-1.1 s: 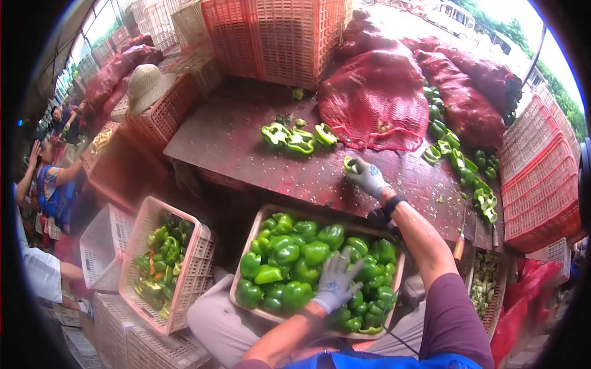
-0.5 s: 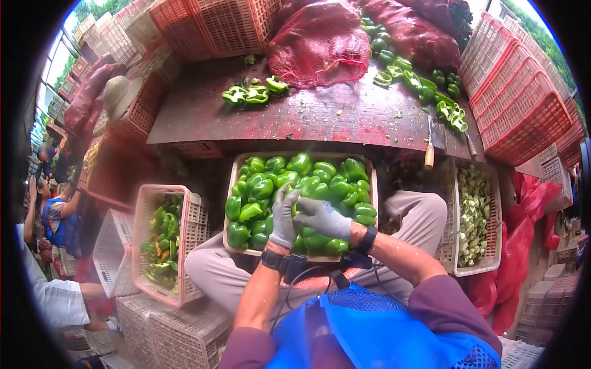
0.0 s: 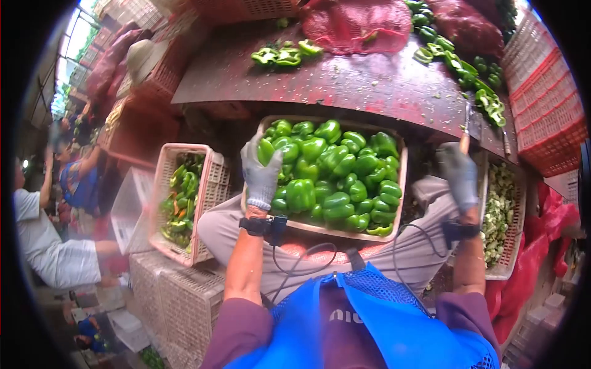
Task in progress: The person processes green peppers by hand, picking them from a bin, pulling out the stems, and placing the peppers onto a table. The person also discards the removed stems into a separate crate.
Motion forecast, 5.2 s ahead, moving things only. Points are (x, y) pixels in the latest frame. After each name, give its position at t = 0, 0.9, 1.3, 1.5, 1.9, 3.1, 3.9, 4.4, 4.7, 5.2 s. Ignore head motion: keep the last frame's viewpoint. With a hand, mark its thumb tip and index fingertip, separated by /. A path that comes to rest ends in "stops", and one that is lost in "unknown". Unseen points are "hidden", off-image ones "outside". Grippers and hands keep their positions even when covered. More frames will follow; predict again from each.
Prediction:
small green pepper piece: (266, 151) (250, 171) (250, 171) (250, 171) (250, 171) hidden hidden hidden hidden hidden
green pepper half: (288, 57) (288, 57) (283, 56) (286, 66) (276, 152) (237, 129) (258, 131) (268, 132) stops
green pepper half: (309, 47) (309, 47) (309, 47) (309, 47) (309, 47) (309, 47) (309, 47) (309, 47) (307, 48) (282, 125)
pale pepper stem core: hidden hidden hidden hidden hidden (358, 120) (486, 163) hidden hidden hidden
left hand: (279, 153)/(261, 135) (307, 168)/(295, 149) (305, 168)/(293, 149) (301, 165)/(288, 149) (259, 140)/(274, 130) (248, 131)/(236, 119) (291, 121)/(277, 123) (261, 106)/(266, 105) (259, 104)/(269, 104) (276, 119)/(281, 117)
right hand: (444, 157)/(445, 154) (440, 107)/(439, 99) (293, 62)/(291, 60) (298, 74)/(299, 71) (300, 154)/(290, 147) (363, 119)/(357, 114) (488, 158)/(488, 156) (396, 76)/(391, 58) (315, 54)/(308, 43) (292, 134)/(283, 124)

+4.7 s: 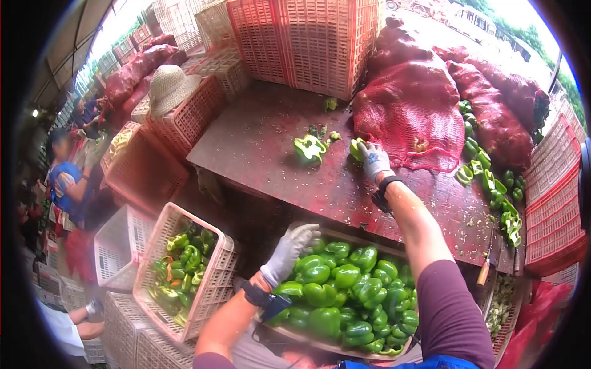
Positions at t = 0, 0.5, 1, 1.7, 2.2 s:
green pepper half: (357, 149) (328, 259) (335, 289) (272, 311) (275, 293)
left hand: (308, 231)/(315, 226) (322, 251)/(327, 247) (336, 297)/(337, 286) (278, 324)/(265, 308) (317, 308)/(303, 285)
right hand: (365, 159)/(360, 144) (340, 276)/(334, 265) (341, 299)/(340, 292) (513, 289)/(518, 280) (481, 289)/(484, 276)

